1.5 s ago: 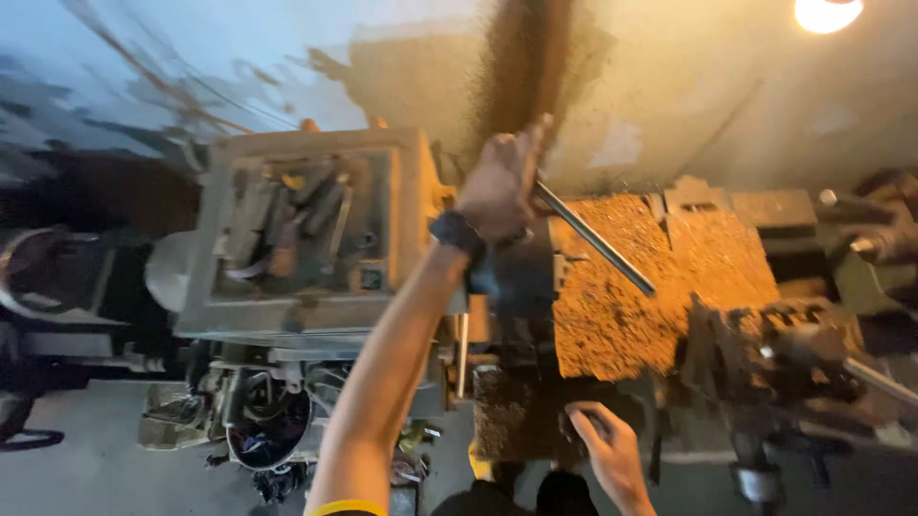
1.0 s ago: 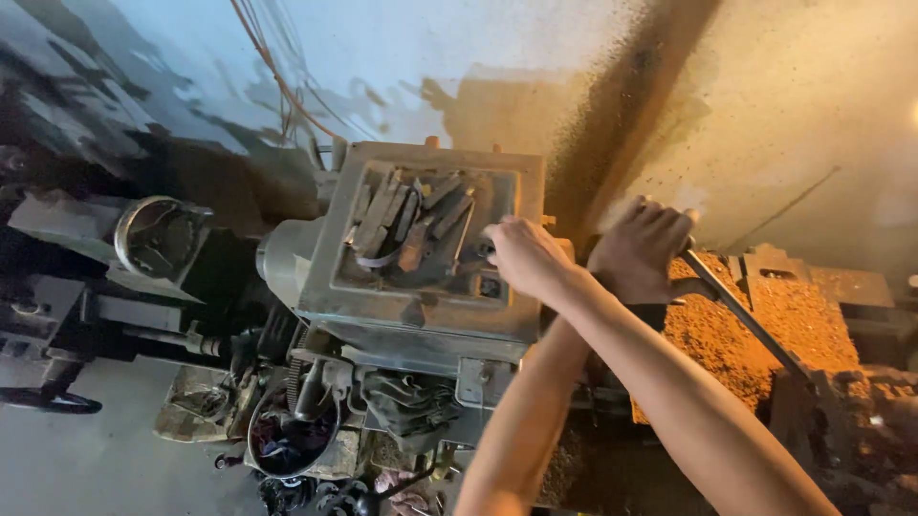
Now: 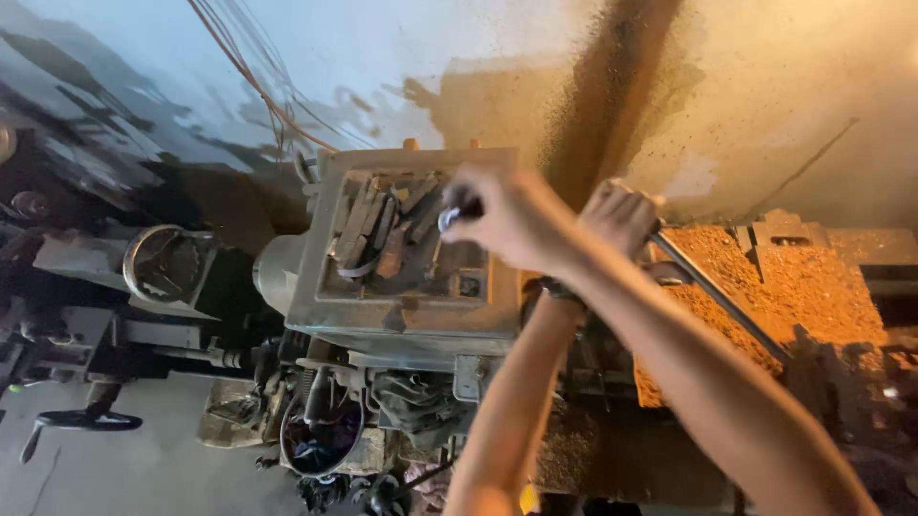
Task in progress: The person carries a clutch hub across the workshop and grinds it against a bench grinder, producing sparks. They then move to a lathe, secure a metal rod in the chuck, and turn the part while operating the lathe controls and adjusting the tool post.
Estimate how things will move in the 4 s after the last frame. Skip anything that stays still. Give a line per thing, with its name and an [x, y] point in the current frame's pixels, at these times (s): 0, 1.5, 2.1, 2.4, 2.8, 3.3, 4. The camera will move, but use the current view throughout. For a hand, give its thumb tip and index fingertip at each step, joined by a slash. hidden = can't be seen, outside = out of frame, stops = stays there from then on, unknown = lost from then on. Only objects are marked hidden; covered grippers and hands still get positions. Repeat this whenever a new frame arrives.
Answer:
T-handle chuck key: [696, 275] [656, 280] [660, 282] [655, 280] stops
small metal nut: [456, 216] [648, 285] [653, 285] [636, 287] [643, 286] [638, 286] [625, 288]
left hand: [679, 274]/[652, 203] [645, 273]/[637, 205] [648, 267]/[639, 205] [646, 268]/[636, 205] [645, 269]/[635, 205] [647, 270]/[635, 205] [639, 271]/[635, 205]
right hand: [457, 234]/[463, 218] [661, 291]/[655, 276] [663, 294]/[661, 277] [647, 287]/[640, 285] [659, 278]/[649, 283] [653, 276]/[644, 285] [644, 279]/[644, 297]

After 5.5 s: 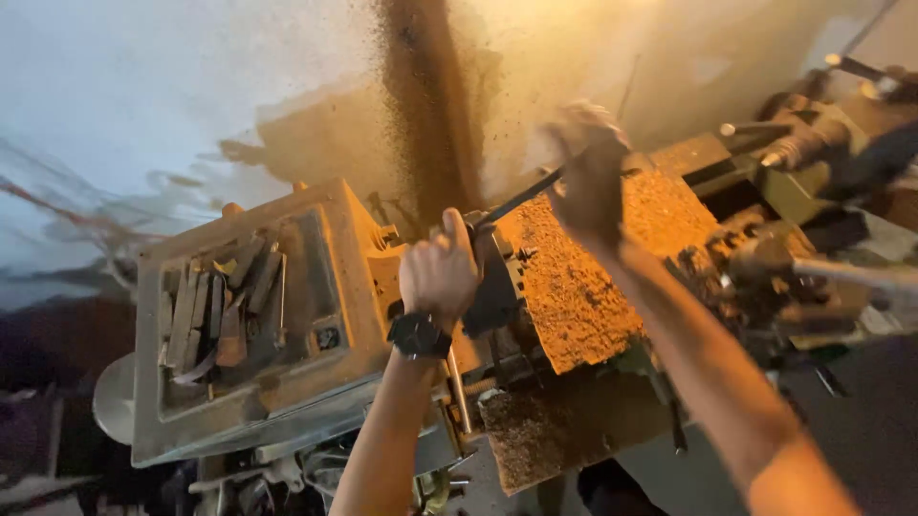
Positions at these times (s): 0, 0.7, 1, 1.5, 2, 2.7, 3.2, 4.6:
T-handle chuck key: [502, 211] [457, 248] [480, 280] [452, 236] [449, 239] [461, 243] [461, 247] [465, 268]
small metal nut: hidden [519, 253] [519, 253] [519, 253] [527, 254] [536, 255] stops
steel rod with threaded tip: [503, 257] [503, 257] [503, 257] [503, 257] [503, 265] [520, 261] stops
left hand: [479, 240]/[446, 215] [466, 365]/[449, 318] [507, 218]/[491, 186] [458, 303]/[432, 270] [439, 286]/[420, 282] [531, 359]/[527, 333] [451, 321]/[422, 291] [470, 239]/[455, 233]
right hand: [547, 170]/[570, 139] [510, 354]/[493, 351] [508, 324]/[485, 309] [444, 133]/[449, 150] [519, 259]/[511, 264] [514, 260]/[510, 263] [537, 264]/[534, 276] [534, 277]/[523, 282]

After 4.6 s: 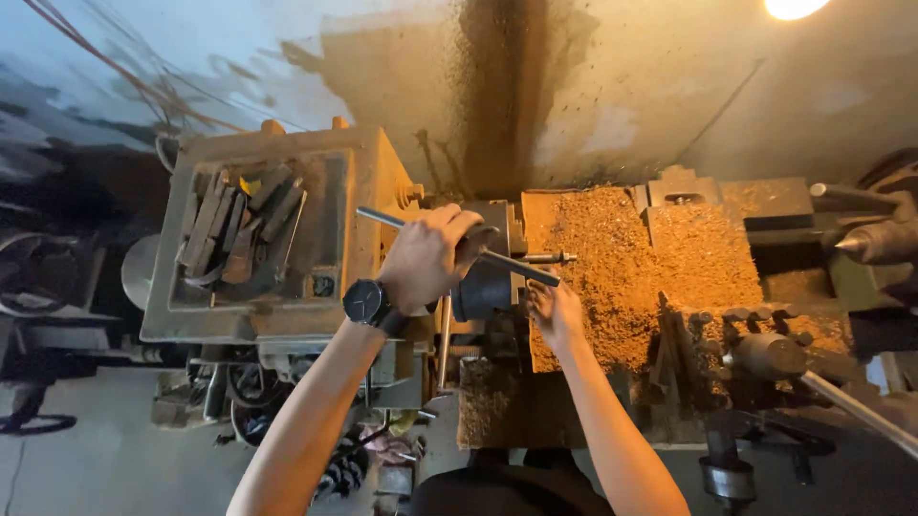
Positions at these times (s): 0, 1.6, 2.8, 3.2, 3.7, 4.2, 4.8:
T-handle chuck key: [480, 254] [486, 223] [469, 231] [481, 228] [476, 240] [462, 251] [462, 251]
small metal nut: [562, 258] [339, 179] [322, 188] stops
steel rod with threaded tip: [545, 258] [333, 193] [312, 222] stops
left hand: [487, 237]/[475, 226] [333, 206]/[321, 213] [456, 244]/[437, 226] [486, 311]/[477, 295] [496, 250]/[490, 237] [482, 262]/[475, 237] [491, 361]/[483, 341]
right hand: [551, 274]/[539, 275] [547, 411]/[542, 408] [599, 243]/[579, 233] [417, 156]/[435, 157] [465, 383]/[467, 365] [545, 330]/[545, 313] [528, 308]/[540, 263]

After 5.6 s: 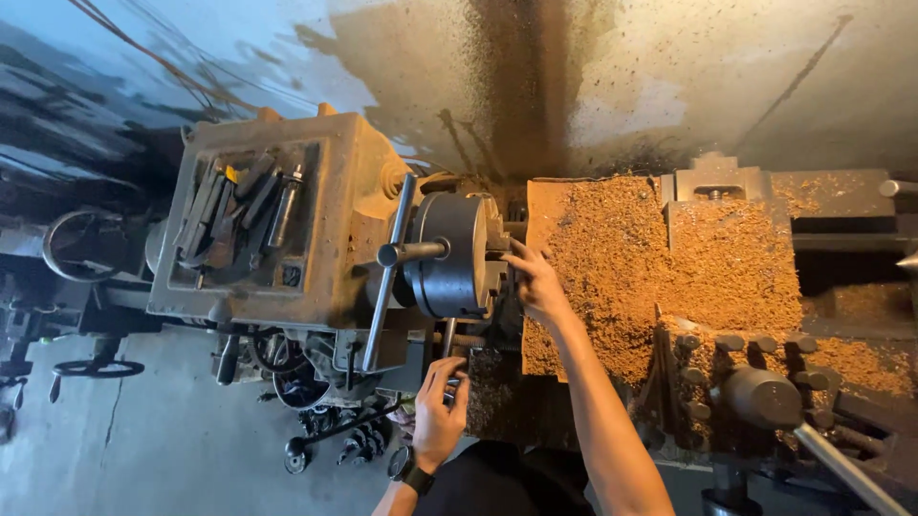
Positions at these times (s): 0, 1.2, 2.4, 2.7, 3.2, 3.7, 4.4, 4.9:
black T-handle socket wrench: hidden hidden [770, 351] [721, 292] [778, 285] [735, 320] [750, 331] [716, 265]
left hand: [466, 379]/[463, 360] [433, 440]/[432, 427] [546, 438]/[554, 421] [618, 404]/[635, 383] [719, 342]/[773, 284] [687, 366]/[750, 316] [635, 491]/[634, 449] [595, 448]/[597, 422]
right hand: [525, 278]/[501, 256] [495, 346]/[506, 344] [733, 411]/[745, 399] [703, 332]/[734, 340] [718, 300]/[744, 299] [679, 378]/[732, 357] [608, 413]/[604, 397] [675, 318]/[773, 243]

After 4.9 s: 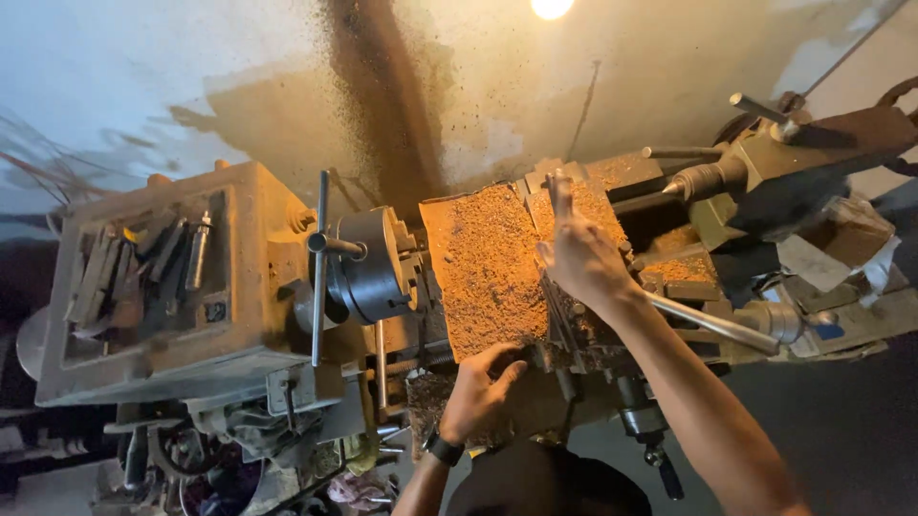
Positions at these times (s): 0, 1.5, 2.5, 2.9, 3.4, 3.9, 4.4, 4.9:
black T-handle socket wrench: [559, 215] [595, 265] [598, 275] [598, 275] [586, 265] [506, 245] [517, 253] [566, 240]
rectangular lathe cutting tool: [556, 315] [556, 315] [497, 261] [479, 293] [464, 315] [484, 298] [471, 304] [472, 313]
left hand: [521, 366]/[517, 350] [582, 376]/[581, 377] [510, 271]/[497, 252] [483, 300]/[471, 287] [467, 315]/[463, 312] [490, 304]/[484, 296] [473, 308]/[482, 299] [487, 321]/[488, 315]
right hand: [540, 243]/[577, 179] [572, 221]/[566, 205] [549, 422]/[543, 419] [511, 338]/[498, 303] [541, 310]/[557, 274] [500, 247]/[507, 243] [514, 245]/[519, 239] [555, 239]/[568, 222]

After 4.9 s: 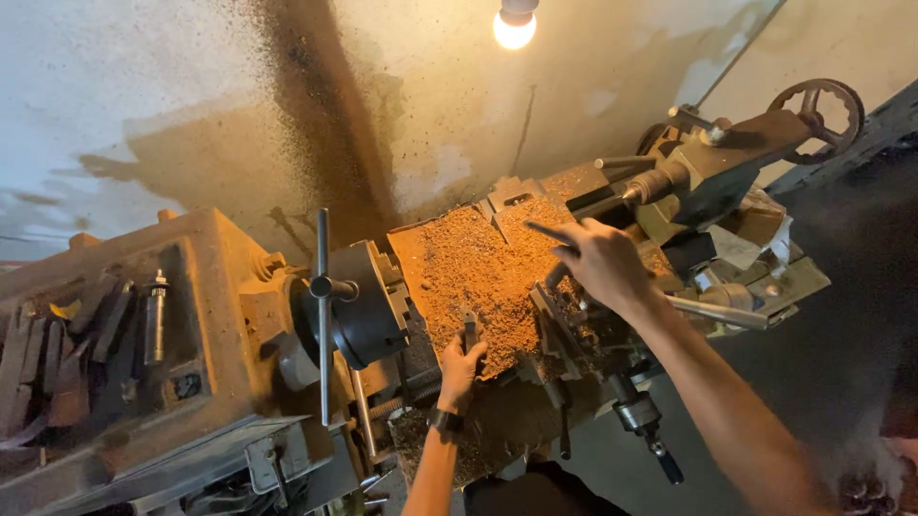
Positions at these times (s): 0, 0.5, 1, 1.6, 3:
rectangular lathe cutting tool: [470, 335] [450, 346] [449, 348] [459, 360] [185, 290]
left hand: [484, 341]/[482, 336] [465, 352]/[463, 347] [462, 357]/[459, 355] [472, 367]/[468, 368] [211, 303]/[188, 303]
right hand: [557, 250]/[565, 232] [523, 364]/[547, 332] [502, 338]/[542, 305] [495, 316]/[527, 283] [510, 329]/[503, 324]

